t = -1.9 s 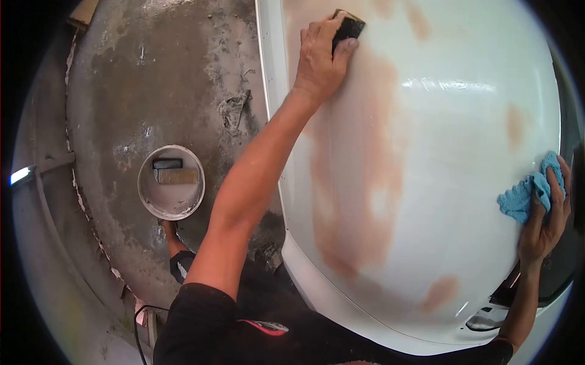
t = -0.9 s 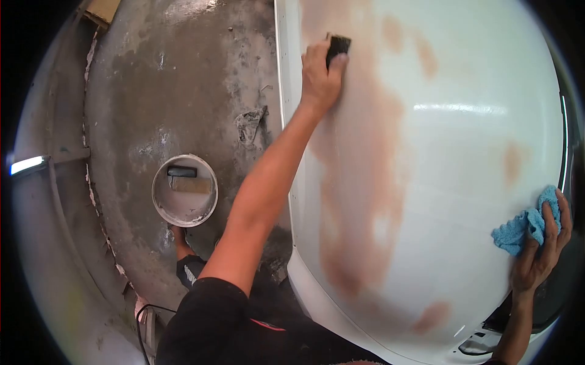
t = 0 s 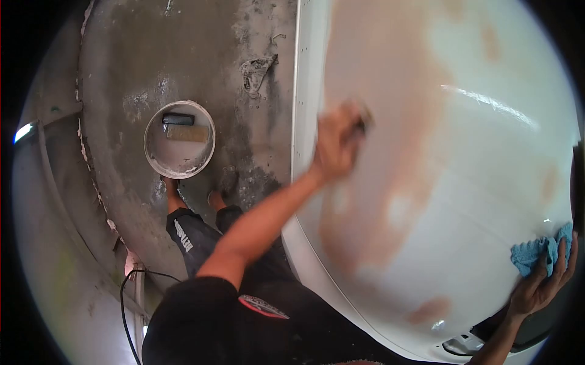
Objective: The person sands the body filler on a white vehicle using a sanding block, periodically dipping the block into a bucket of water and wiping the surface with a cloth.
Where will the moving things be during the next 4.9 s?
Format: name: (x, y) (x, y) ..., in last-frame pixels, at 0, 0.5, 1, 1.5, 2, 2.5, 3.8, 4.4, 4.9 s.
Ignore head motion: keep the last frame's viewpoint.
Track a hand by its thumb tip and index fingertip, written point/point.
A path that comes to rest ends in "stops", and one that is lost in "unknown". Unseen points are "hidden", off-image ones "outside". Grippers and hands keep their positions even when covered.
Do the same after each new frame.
black sanding block wrapped in sandpaper: (359, 125) (337, 109) (325, 76) (366, 53) (400, 8) (410, 2) (391, 209) (371, 167) (393, 175)
left hand: (358, 135)/(358, 113) (342, 114)/(337, 96) (331, 83)/(324, 72) (378, 53)/(374, 37) (405, 30)/(403, 5) (409, 16)/outside (387, 203)/(399, 188) (364, 181)/(372, 165) (382, 182)/(393, 172)

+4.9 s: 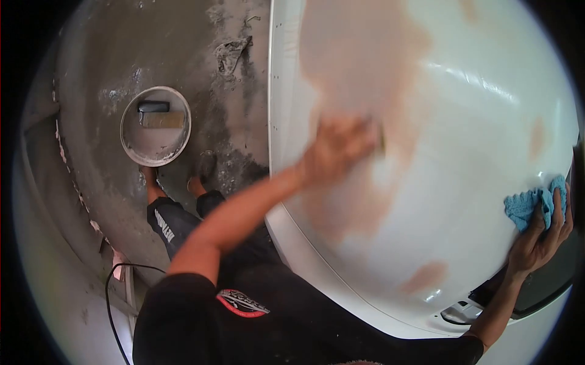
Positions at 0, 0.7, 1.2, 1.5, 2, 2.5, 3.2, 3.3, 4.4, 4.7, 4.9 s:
black sanding block wrapped in sandpaper: (374, 136) outside (137, 134) (100, 170) (107, 138) (133, 234) (199, 349) (181, 339) hidden hidden hidden
blue cloth: (535, 203) (534, 204) (405, 31) (354, 98) (322, 245) (191, 275) (186, 353) (171, 347) hidden hidden hidden
left hand: (363, 144)/(374, 132) outside (140, 135)/(135, 124) (102, 161)/(97, 154) (110, 132)/(110, 116) (142, 255)/(131, 212) (182, 360)/(197, 342) (158, 345)/(169, 328) unknown
right hand: (548, 208)/(558, 187) (542, 209)/(554, 189) outside (324, 122)/(322, 100) (297, 254)/(302, 250) (167, 273)/(189, 242) (191, 352)/(187, 339) (178, 348)/(169, 326) unknown

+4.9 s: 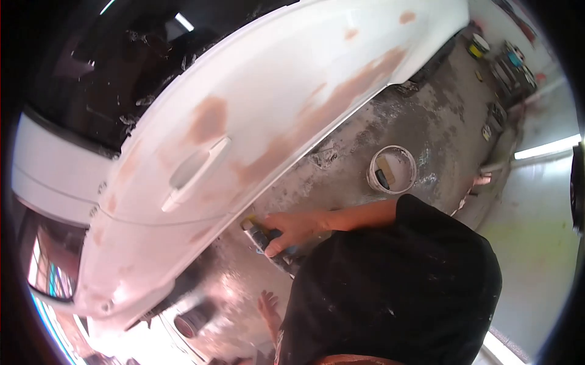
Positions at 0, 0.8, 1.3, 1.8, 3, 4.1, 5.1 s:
black sanding block wrapped in sandpaper: (266, 243) (198, 255) (226, 268) (239, 289) (209, 281) (310, 217) (278, 156)
blue cloth: (282, 247) (199, 264) (204, 274) (227, 299) (200, 277) (230, 217) (323, 20)
left hand: (260, 296)/(263, 292) (199, 233)/(220, 235) (202, 265)/(215, 252) (231, 291)/(234, 267) (205, 279)/(210, 263) (237, 193)/(247, 180) (314, 35)/(337, 14)
right hand: (268, 254)/(266, 247) (194, 264)/(198, 244) (219, 280)/(232, 258) (233, 301)/(246, 280) (208, 283)/(213, 274) (308, 217)/(324, 203) (268, 163)/(284, 150)

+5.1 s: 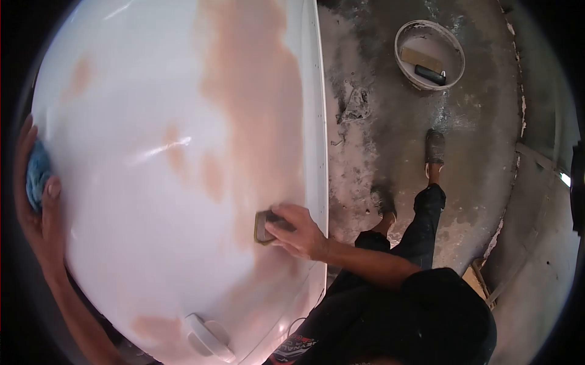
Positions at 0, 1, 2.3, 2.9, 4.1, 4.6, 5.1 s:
black sanding block wrapped in sandpaper: (271, 227) (262, 156) (292, 169) (283, 154) (270, 18) (274, 8) (280, 13)
blue cloth: (38, 175) (32, 190) hidden (31, 166) (32, 171) (33, 167) (30, 178)
right hand: (273, 239)/(264, 223) (261, 178)/(254, 151) (286, 172)/(285, 148) (280, 150)/(277, 124) (269, 34)/(270, 13) (271, 26)/(276, 7) (275, 36)/(279, 16)

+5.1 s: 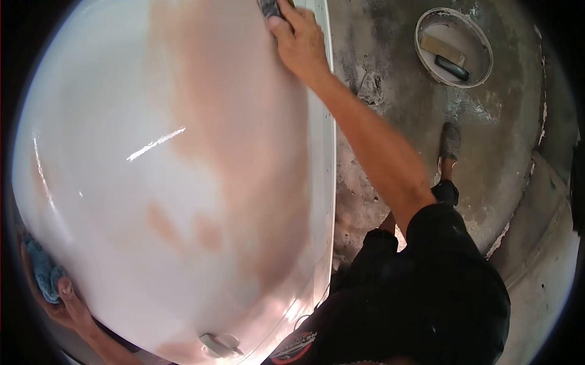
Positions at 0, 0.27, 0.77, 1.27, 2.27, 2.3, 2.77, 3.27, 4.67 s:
black sanding block wrapped in sandpaper: (271, 8) (259, 176) (264, 154) (275, 70) (269, 91) (272, 61) (239, 70) (235, 70) (166, 53)
right hand: (268, 40)/(272, 12) (261, 188)/(252, 170) (264, 159)/(258, 140) (277, 91)/(278, 63) (271, 115)/(273, 90) (274, 94)/(274, 69) (246, 92)/(237, 67) (241, 89)/(234, 69) (169, 59)/(164, 37)

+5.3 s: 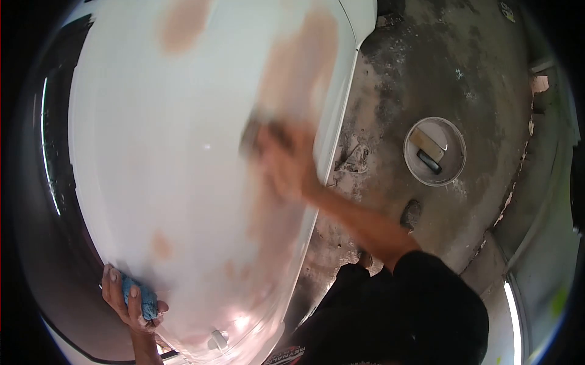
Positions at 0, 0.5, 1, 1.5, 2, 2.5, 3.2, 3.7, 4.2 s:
black sanding block wrapped in sandpaper: (260, 135) (298, 77) (323, 70) (328, 79) (333, 63) (330, 63) (273, 209) (248, 234) (239, 188)
right hand: (266, 143)/(267, 119) (298, 94)/(305, 68) (319, 86)/(329, 63) (323, 92)/(332, 71) (336, 60)/(337, 53) (331, 71)/(335, 57) (279, 190)/(280, 172) (257, 219)/(255, 203) (247, 202)/(244, 187)

